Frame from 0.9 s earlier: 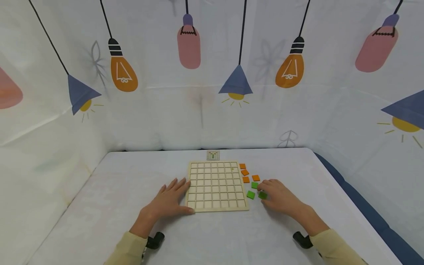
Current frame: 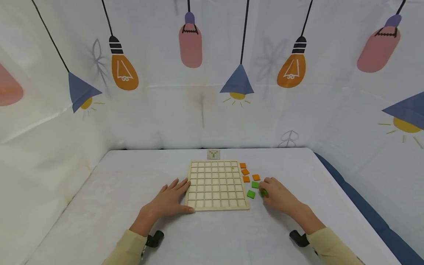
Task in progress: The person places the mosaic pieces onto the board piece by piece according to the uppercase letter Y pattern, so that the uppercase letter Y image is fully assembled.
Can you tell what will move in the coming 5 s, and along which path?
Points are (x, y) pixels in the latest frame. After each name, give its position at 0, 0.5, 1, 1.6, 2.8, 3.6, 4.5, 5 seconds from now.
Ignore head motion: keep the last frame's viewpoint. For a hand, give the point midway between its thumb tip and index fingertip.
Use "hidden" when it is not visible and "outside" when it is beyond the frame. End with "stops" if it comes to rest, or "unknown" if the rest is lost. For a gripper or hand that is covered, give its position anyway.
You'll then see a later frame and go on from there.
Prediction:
green square mosaic tile: (264, 193) (262, 190) (252, 187) (237, 187) (220, 190) (217, 193) (215, 195) (216, 196)
right hand: (265, 198) (262, 195) (252, 193) (237, 192) (220, 196) (217, 198) (216, 200) (215, 201)

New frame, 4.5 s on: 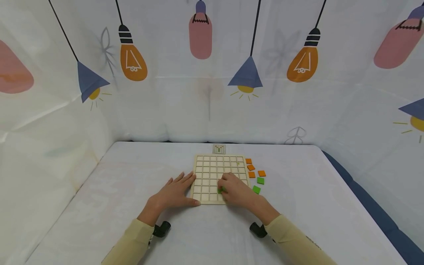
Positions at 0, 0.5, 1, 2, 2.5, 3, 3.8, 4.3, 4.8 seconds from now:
right hand: (222, 195) (221, 195) (222, 196) (230, 197) (235, 194) (244, 192) (253, 193) (258, 194) (262, 194)

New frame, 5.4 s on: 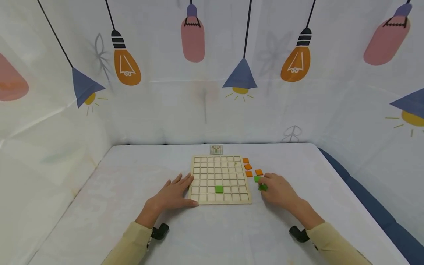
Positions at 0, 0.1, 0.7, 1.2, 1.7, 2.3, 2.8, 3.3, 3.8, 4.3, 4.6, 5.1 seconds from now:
green square mosaic tile: (263, 188) (263, 187) (264, 188) (263, 188) (260, 185) (253, 184) (246, 183) (239, 182) (232, 182) (227, 181) (223, 181) (220, 181)
right hand: (262, 192) (262, 192) (264, 193) (264, 192) (261, 190) (254, 189) (247, 188) (239, 188) (231, 187) (227, 186) (223, 186) (220, 185)

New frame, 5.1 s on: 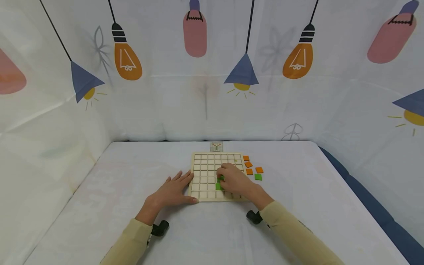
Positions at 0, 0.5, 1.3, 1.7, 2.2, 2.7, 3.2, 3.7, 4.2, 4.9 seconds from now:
right hand: (220, 182) (218, 183) (218, 184) (219, 184) (224, 185) (232, 183) (241, 181) (247, 178) (251, 179) (258, 180)

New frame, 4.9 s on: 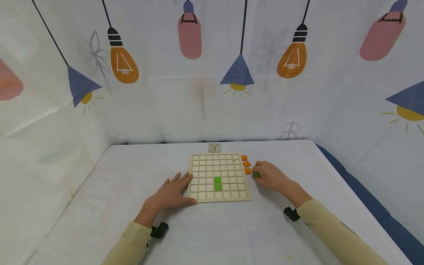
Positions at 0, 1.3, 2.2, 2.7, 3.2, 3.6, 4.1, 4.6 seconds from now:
green square mosaic tile: (256, 175) (256, 176) (253, 174) (249, 173) (244, 173) (239, 172) (232, 172) (226, 171)
right hand: (256, 179) (258, 179) (253, 177) (250, 177) (246, 177) (240, 175) (233, 175) (227, 175)

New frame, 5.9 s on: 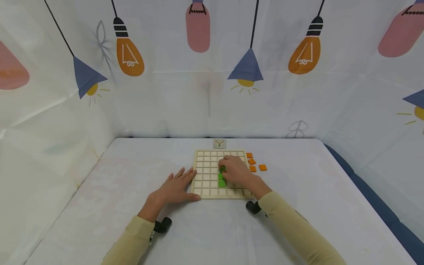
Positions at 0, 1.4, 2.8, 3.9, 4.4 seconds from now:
right hand: (223, 172) (220, 172) (237, 172) (249, 172) (253, 171)

